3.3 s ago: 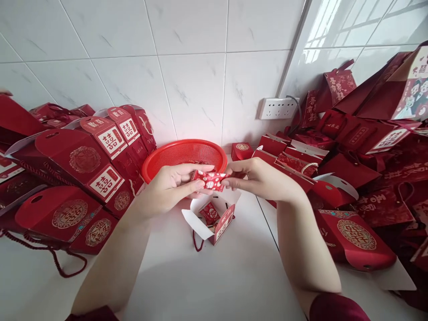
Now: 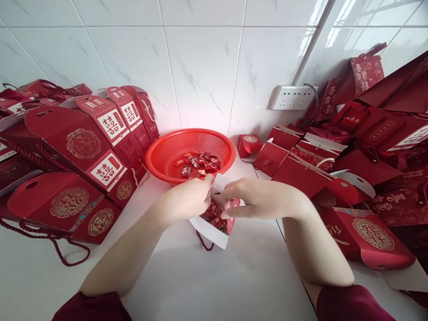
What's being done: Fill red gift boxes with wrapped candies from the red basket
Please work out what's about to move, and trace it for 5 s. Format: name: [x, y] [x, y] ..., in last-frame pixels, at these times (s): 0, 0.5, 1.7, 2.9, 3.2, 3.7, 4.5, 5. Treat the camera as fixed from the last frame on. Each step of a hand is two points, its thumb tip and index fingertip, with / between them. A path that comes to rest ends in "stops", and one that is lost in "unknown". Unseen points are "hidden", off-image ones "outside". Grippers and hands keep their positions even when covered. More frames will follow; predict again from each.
red gift box with dark red cord: [216, 219] [219, 220] [222, 223] [219, 220] [217, 221] [199, 236] outside outside
left hand: [211, 198]/[211, 192] [199, 197]/[202, 192] [222, 237]/[221, 194] [221, 242]/[218, 202] [224, 244]/[221, 209] [196, 252]/[201, 209] outside [21, 189]/outside
right hand: [226, 216]/[231, 219] [231, 213]/[228, 214] [232, 208]/[224, 202] [227, 215]/[238, 204] [226, 214]/[235, 203] [239, 204]/[238, 197] [252, 197]/[246, 189] [255, 194]/[252, 186]

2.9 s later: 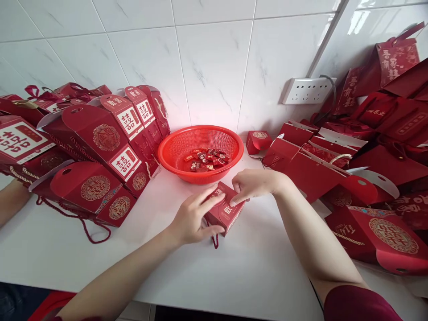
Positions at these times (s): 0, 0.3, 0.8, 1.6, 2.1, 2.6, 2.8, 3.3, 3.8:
red gift box with dark red cord: [224, 209] [223, 210] [204, 219] [41, 168] [37, 160] [6, 153] [6, 153] hidden hidden
red plastic basket: [201, 153] [201, 153] [201, 153] [201, 153] [201, 153] [201, 153] [201, 153] [202, 152] [201, 144]
left hand: [226, 229]/[224, 194] [229, 233]/[227, 200] [202, 235]/[208, 197] [24, 167]/[5, 139] [61, 172]/outside [105, 173]/[46, 136] [202, 172]/[205, 155] [213, 187]/[223, 177] [234, 203]/[250, 203]
right hand: [233, 205]/[244, 197] [231, 205]/[241, 196] [244, 194]/[243, 189] [257, 188]/[252, 181] [260, 185]/[258, 179] [267, 178]/[265, 173] [281, 170]/[279, 167] [317, 152]/[320, 152] [306, 163]/[308, 163]

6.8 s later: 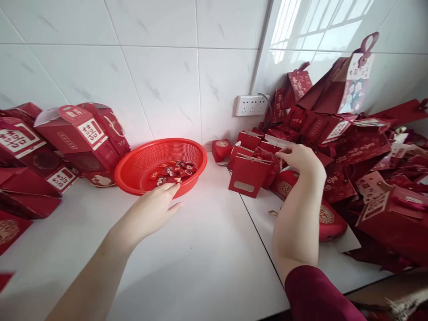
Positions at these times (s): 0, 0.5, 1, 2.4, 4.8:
red gift box with gold rope handle: hidden [299, 168] [300, 156] [171, 241] [182, 219]
left hand: [184, 200]/[184, 185] [184, 200]/[184, 185] [183, 202]/[183, 185] [170, 214]/[158, 231] [175, 172]/[173, 172]
right hand: [280, 156]/[281, 157] [302, 168]/[292, 164] [329, 136]/[319, 125] [177, 249]/[176, 235] [203, 236]/[201, 243]

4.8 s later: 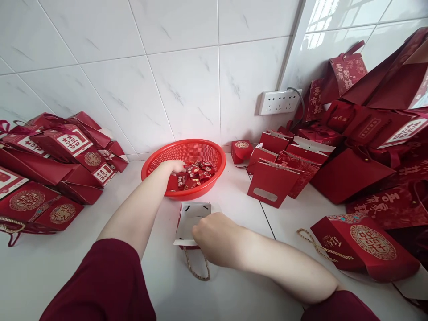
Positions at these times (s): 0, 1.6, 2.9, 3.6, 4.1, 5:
red gift box with gold rope handle: [193, 226] [197, 228] [194, 232] [195, 235] stops
dark red patterned candy packet: hidden hidden [187, 166] [193, 190] [191, 182] [192, 184]
left hand: [190, 172]/[188, 171] [183, 215]/[191, 212] [183, 211]/[189, 216] [177, 186]/[173, 196] [173, 183]/[170, 193] [174, 182]/[172, 196]
right hand: [214, 243]/[212, 250] [195, 180]/[194, 184] [184, 160]/[184, 163] [193, 185]/[195, 187] [227, 164]/[219, 162] [198, 190]/[197, 191]

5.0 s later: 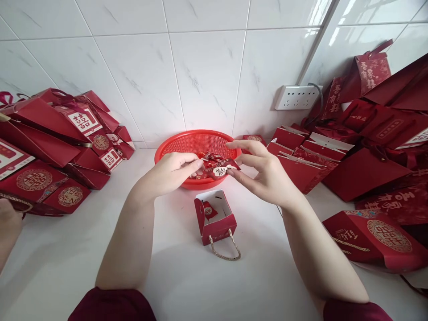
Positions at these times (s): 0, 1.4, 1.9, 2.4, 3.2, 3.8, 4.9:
dark red patterned candy packet: [217, 169] [215, 223] stops
bright orange-red candy packet: hidden hidden hidden hidden [188, 158] [224, 198] [218, 180]
left hand: [204, 163]/[199, 178] [176, 171]/[171, 166] [177, 171]/[178, 174] [178, 170]/[178, 176] [178, 169]/[179, 174] [219, 192]/[213, 201] [219, 184]/[214, 196]
right hand: [232, 171]/[229, 173] [201, 173]/[199, 179] [204, 178]/[202, 178] [196, 168]/[187, 167] [191, 158]/[199, 167] [224, 205]/[224, 214] [231, 166]/[216, 163]

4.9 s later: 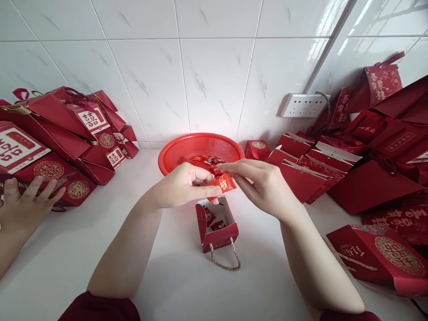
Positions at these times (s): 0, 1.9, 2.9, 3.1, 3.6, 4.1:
right hand: [235, 171]/[219, 168] [233, 218]/[223, 224] [234, 214]/[229, 217] [232, 217]/[228, 223] [219, 223]/[222, 219] [204, 219]/[214, 221]

